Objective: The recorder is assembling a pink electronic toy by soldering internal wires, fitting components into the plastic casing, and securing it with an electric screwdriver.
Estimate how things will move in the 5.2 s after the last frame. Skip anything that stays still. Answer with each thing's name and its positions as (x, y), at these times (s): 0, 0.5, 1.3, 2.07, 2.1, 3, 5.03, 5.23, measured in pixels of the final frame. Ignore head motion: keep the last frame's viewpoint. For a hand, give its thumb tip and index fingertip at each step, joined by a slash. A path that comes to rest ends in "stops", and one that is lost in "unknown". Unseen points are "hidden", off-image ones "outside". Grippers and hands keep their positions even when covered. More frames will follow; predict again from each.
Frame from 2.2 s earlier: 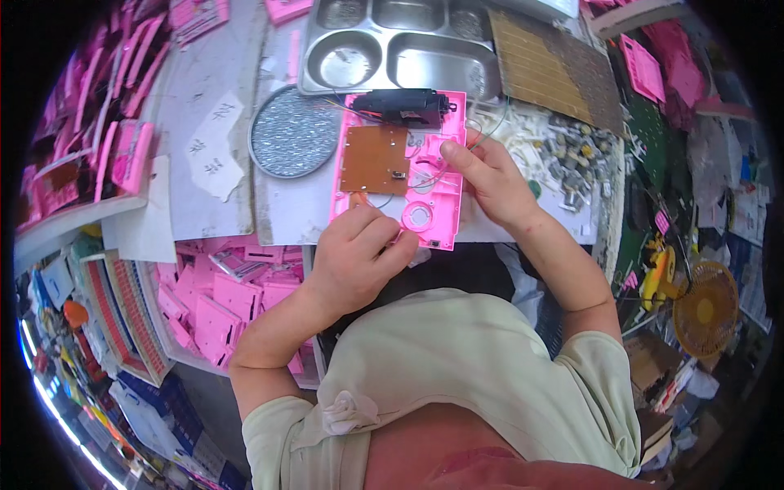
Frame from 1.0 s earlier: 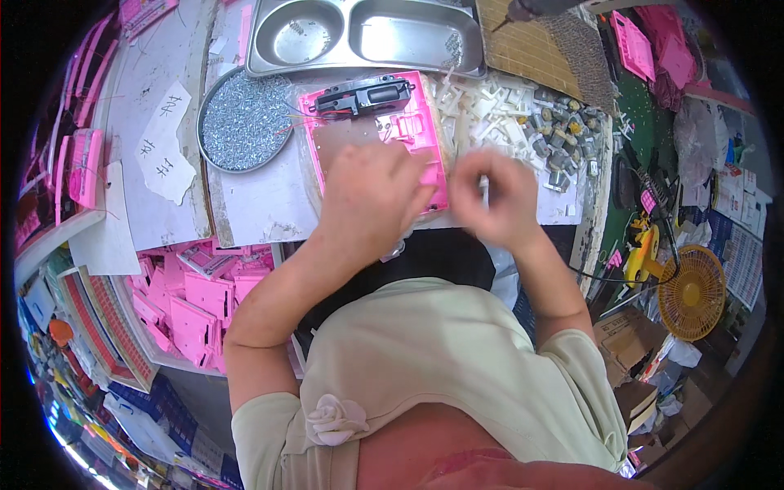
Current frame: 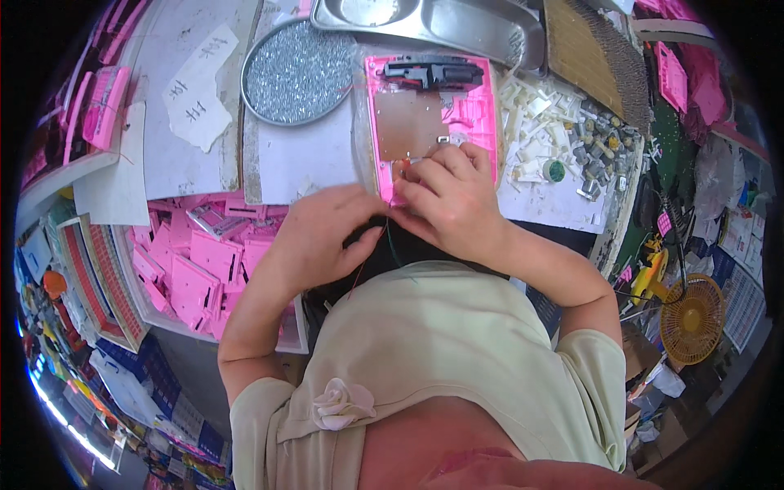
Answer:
white plastic latch: hidden hidden hidden hidden hidden hidden (544, 211) (543, 190)
small metal spring: hidden hidden hidden hidden hidden hidden (506, 216) (509, 187)
left hand: (378, 238)/(383, 215) (396, 219)/(390, 205) (390, 216)/(386, 203) (384, 216)/(382, 202) (384, 216)/(382, 202) (495, 49)/(487, 45) (461, 145)/(460, 135) (454, 147)/(456, 136)

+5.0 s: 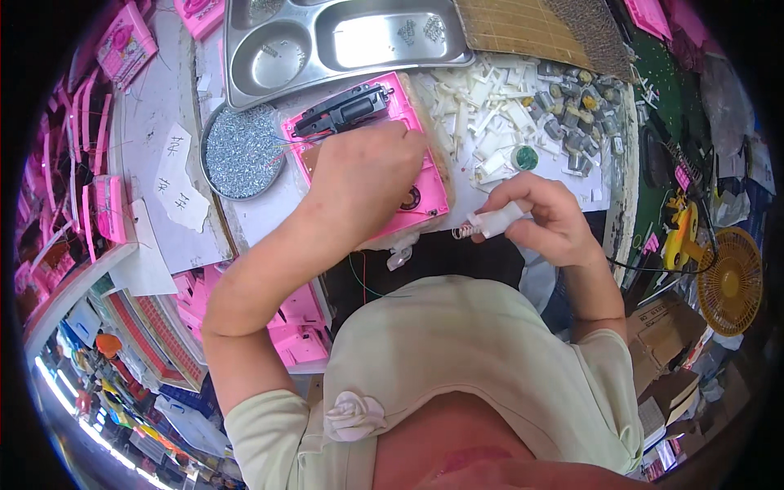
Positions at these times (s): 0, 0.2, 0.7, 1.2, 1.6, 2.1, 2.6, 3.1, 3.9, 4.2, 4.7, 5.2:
white plastic latch: (496, 220) (495, 195) (425, 164) (402, 167) (400, 169) (410, 167) stops
small metal spring: (462, 232) (463, 197) (397, 168) (380, 174) hidden hidden hidden hidden hidden hidden hidden hidden
small silver motor: hidden hidden hidden hidden hidden hidden (500, 147) (574, 120) (591, 153) (567, 160) (539, 157) (469, 194)
left hand: (409, 163)/(403, 154) (407, 165)/(405, 153) (355, 165)/(356, 158) (366, 162)/(365, 157) (362, 164)/(364, 160) (362, 168)/(361, 155) (480, 146)/(471, 145) (497, 15)/(479, 10) outside outside (561, 82)/(559, 67) (436, 221)/(433, 202)
right hand: (501, 229)/(486, 206) (495, 211)/(493, 181) (445, 177)/(432, 150) (421, 172)/(412, 152) (420, 180)/(416, 162) (553, 138)/(561, 127) (500, 166)/(508, 127) (559, 144)/(570, 99) (581, 171)/(590, 132) (564, 177)/(564, 143) (543, 173)/(533, 141) (480, 216)/(453, 170)

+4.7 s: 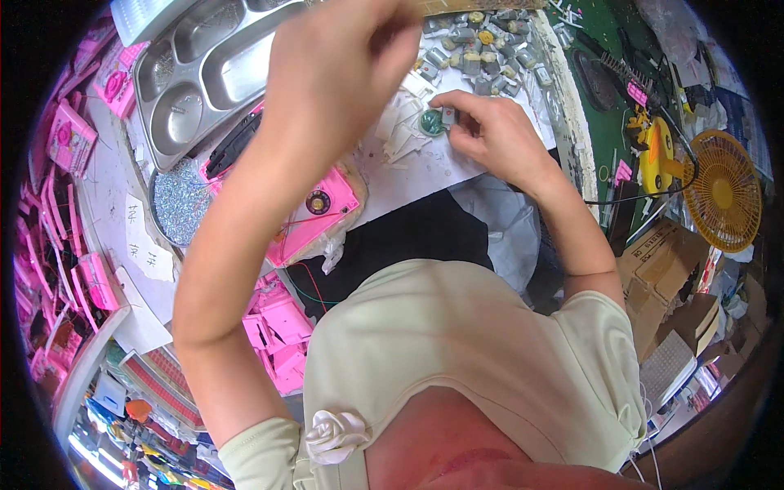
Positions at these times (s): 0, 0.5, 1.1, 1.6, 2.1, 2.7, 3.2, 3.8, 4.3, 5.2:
small silver motor: (448, 116) (368, 182) (350, 204) (351, 230) (340, 215) (319, 126) (307, 143) hidden hidden (300, 146)
left hand: (407, 32)/(400, 18) (348, 218)/(336, 202) (335, 225)/(315, 213) (325, 236)/(311, 226) (323, 226)/(307, 217) (313, 192)/(307, 179) (281, 213)/(268, 194) (259, 202)/(250, 199) (247, 211)/(236, 209) (264, 184)/(251, 163)
right hand: (458, 131)/(436, 102) (382, 199)/(342, 165) (356, 220)/(320, 172) (358, 241)/(327, 222) (359, 219)/(326, 211) (323, 146)/(308, 118) (310, 151)/(302, 133) (275, 173)/(262, 161) (265, 177)/(253, 168) (295, 168)/(282, 160)

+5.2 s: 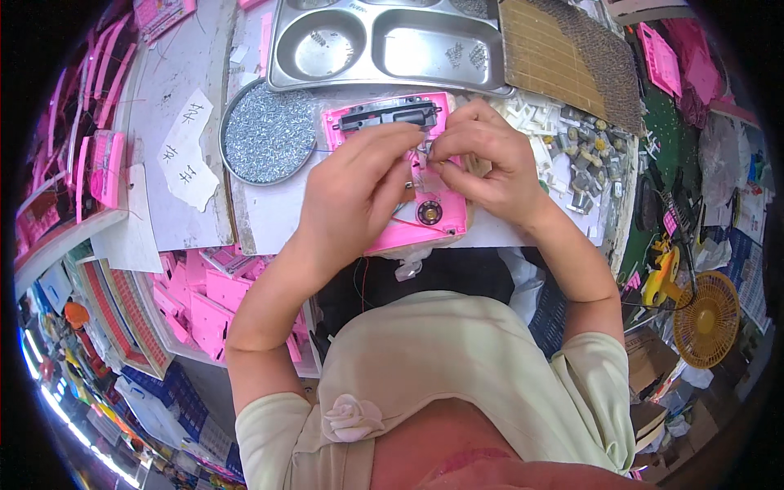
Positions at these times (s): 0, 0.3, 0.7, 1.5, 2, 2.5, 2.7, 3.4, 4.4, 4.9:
black soldering iron: (670, 211) (670, 211) (670, 211) (681, 250) (579, 233) (531, 211) (530, 211) (533, 213) (544, 206) (551, 206)
left hand: (405, 167)/(413, 142) (420, 158)/(423, 145) (416, 161)/(416, 154) (427, 161)/(426, 155) stops
right hand: (434, 169)/(435, 156) (443, 159)/(445, 145) (639, 237)/(639, 230) (689, 274)/(682, 273) (561, 240)/(578, 220) (491, 221)/(511, 205) (489, 219)/(509, 203) (491, 220)/(510, 204) (502, 213)/(523, 197) (507, 216)/(525, 201)

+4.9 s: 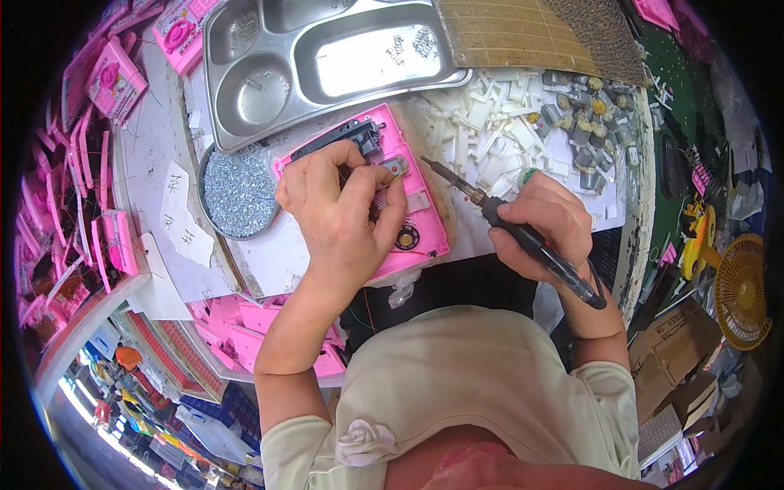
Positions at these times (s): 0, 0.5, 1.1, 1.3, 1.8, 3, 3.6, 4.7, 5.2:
pink toy casing with circuit board: (364, 191) (364, 191) (364, 191) (364, 191) (364, 191) (357, 213) (361, 209) (353, 206) (353, 206)
black soldering iron: (514, 228) (499, 225) (497, 220) (502, 220) (522, 210) (364, 162) (407, 175) (444, 222) (450, 220)
left hand: (392, 187)/(384, 182) (391, 176)/(384, 170) (390, 173)/(384, 169) (390, 172)/(383, 169) (352, 191)/(311, 152) (341, 190)/(339, 184) (346, 181)/(332, 180) stops
right hand: (492, 224)/(505, 206) (472, 222)/(483, 202) (470, 217)/(483, 199) (480, 216)/(491, 199) (499, 207)/(514, 189) (353, 177)/(309, 132) (391, 198)/(370, 162) (430, 218)/(414, 206) (439, 220)/(423, 204)

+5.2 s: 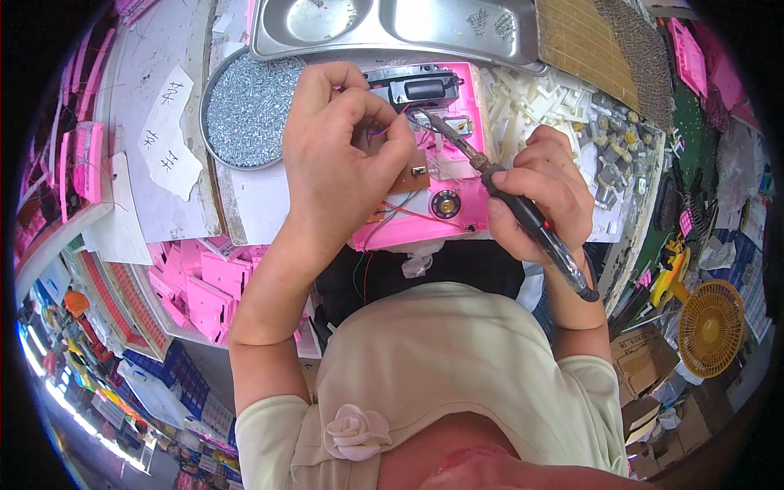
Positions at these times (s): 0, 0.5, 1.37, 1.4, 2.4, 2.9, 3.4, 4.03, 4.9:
black soldering iron: (510, 196) (505, 192) (512, 196) (514, 197) (567, 196) (490, 149) (578, 215) (544, 236) (564, 236)
left hand: (395, 124)/(383, 119) (397, 124)/(386, 119) (396, 123)/(384, 120) (395, 122)/(383, 118) (438, 177)/(451, 166) (431, 167)/(428, 157) (429, 184)/(434, 172) (417, 193)/(425, 179) (420, 194)/(427, 180)
right hand: (489, 193)/(496, 172) (480, 183)/(486, 164) (490, 191)/(494, 172) (491, 192)/(497, 173) (535, 195)/(559, 172) (460, 159)/(474, 117) (542, 221)/(557, 190) (526, 234)/(525, 217) (547, 237)/(548, 216)

